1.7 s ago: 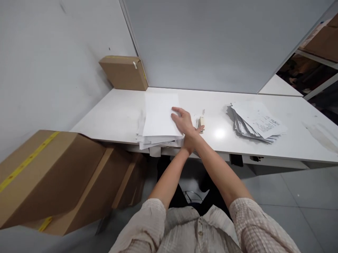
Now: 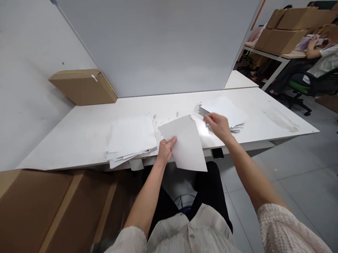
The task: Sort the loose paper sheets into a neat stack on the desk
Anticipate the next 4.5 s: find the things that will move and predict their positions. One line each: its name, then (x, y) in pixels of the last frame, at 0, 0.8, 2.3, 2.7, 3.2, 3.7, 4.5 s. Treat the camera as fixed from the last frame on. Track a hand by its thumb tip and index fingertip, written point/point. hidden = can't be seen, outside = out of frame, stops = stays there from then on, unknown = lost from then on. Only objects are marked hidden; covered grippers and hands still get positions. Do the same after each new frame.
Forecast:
white sheets with a short printed line: (185, 143) (182, 141) (181, 126) (180, 129) (183, 129) (183, 135) (187, 138)
left hand: (176, 138)/(175, 132) (175, 138)/(176, 134) (171, 128)/(173, 124) (169, 130)/(169, 128) (165, 133)/(159, 127) (170, 136)/(170, 134) (171, 135)/(172, 134)
right hand: (205, 118)/(203, 121) (215, 106)/(213, 108) (197, 123)/(193, 119) (192, 129)/(191, 125) (203, 124)/(203, 124) (201, 131)/(199, 124) (206, 136)/(204, 132)

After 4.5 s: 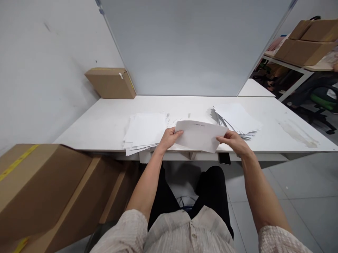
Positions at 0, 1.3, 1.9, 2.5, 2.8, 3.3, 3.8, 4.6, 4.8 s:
white sheets with a short printed line: (199, 136) (203, 148) (203, 148) (160, 127) (147, 127) stops
white sheets with printed paragraphs: hidden hidden hidden hidden hidden (235, 115) (235, 114) (200, 140) (200, 140)
left hand: (184, 131)/(185, 131) (181, 135)/(188, 128) (180, 137)/(188, 130) (186, 134)/(185, 130) (184, 136)/(187, 129) (182, 136)/(188, 129) (182, 135)/(188, 128) (189, 139)/(188, 139) (186, 139)/(185, 139)
right hand: (218, 137)/(215, 134) (209, 148)/(209, 148) (208, 148)/(208, 147) (168, 124)/(169, 125) (166, 122)/(170, 121) (220, 116)/(225, 113) (232, 109)/(230, 111) (217, 135)/(222, 141) (217, 134)/(221, 140)

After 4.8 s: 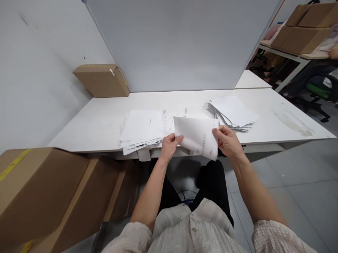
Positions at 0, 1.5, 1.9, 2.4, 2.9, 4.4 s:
white sheets with printed paragraphs: (196, 136) (193, 120) (188, 125) (184, 117) (198, 124) (209, 152)
left hand: (182, 136)/(182, 135) (176, 126)/(179, 120) (178, 128)/(179, 123) (171, 123)/(172, 119) (175, 131)/(170, 122) (187, 144)/(187, 144)
right hand: (214, 129)/(218, 134) (208, 125)/(208, 125) (201, 127)/(201, 123) (202, 131)/(203, 125) (213, 127)/(210, 126) (217, 160)/(214, 156)

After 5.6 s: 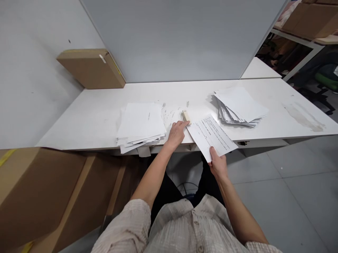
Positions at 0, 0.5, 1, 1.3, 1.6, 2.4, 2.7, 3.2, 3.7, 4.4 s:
white sheets with printed paragraphs: (211, 138) (231, 145) (172, 130) (142, 123) stops
left hand: (180, 129)/(189, 122) (180, 130)/(189, 120) (180, 131)/(188, 120) (181, 129)/(187, 118) (181, 129)/(187, 117) (185, 126)/(189, 116) (183, 122)/(188, 112) (183, 123)/(186, 113) (188, 134)/(190, 125) (182, 135)/(182, 125)
right hand: (211, 147)/(210, 146) (227, 157)/(225, 155) unknown

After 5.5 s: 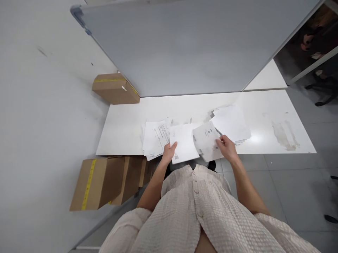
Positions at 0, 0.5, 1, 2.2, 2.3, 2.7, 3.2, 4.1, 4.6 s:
printed forms with logo and barcode: (183, 143) (187, 147) (188, 147) (192, 143) (192, 144) (195, 143) (192, 140) (192, 144) (193, 149)
left hand: (178, 142)/(178, 142) (174, 143)/(180, 141) (179, 149)/(178, 143) (183, 143)/(185, 141) (184, 143)/(186, 141) (182, 140)/(182, 138) (182, 140)/(185, 139) (182, 135)/(180, 141) (182, 137)/(185, 140)
right hand: (216, 140)/(220, 143) (202, 141)/(202, 143) (199, 148)/(199, 149) (202, 144)/(203, 145) (202, 144)/(203, 146) (202, 141)/(203, 143) (201, 140)/(200, 138) (200, 144)/(198, 144) (200, 149)/(199, 147)

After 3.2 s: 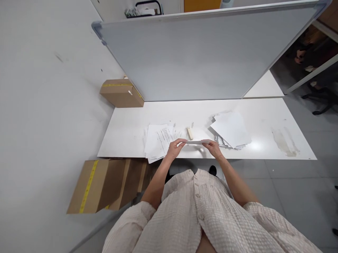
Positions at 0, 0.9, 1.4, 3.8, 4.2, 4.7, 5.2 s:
printed forms with logo and barcode: (194, 143) (194, 147) (195, 152) (160, 138) (157, 138) stops
sheet with dark printed border: hidden hidden hidden hidden (230, 128) (229, 126) (212, 126)
left hand: (185, 142)/(187, 141) (185, 138)/(182, 143) (185, 140)/(187, 143) (179, 158)/(183, 154) (185, 156)/(191, 153) (193, 141)/(195, 137) (201, 138)/(198, 131)
right hand: (203, 143)/(201, 142) (202, 148)/(200, 148) (202, 152)/(201, 150) (165, 137)/(165, 137) (212, 137)/(214, 135) (222, 136)/(224, 133) (221, 136)/(218, 141)

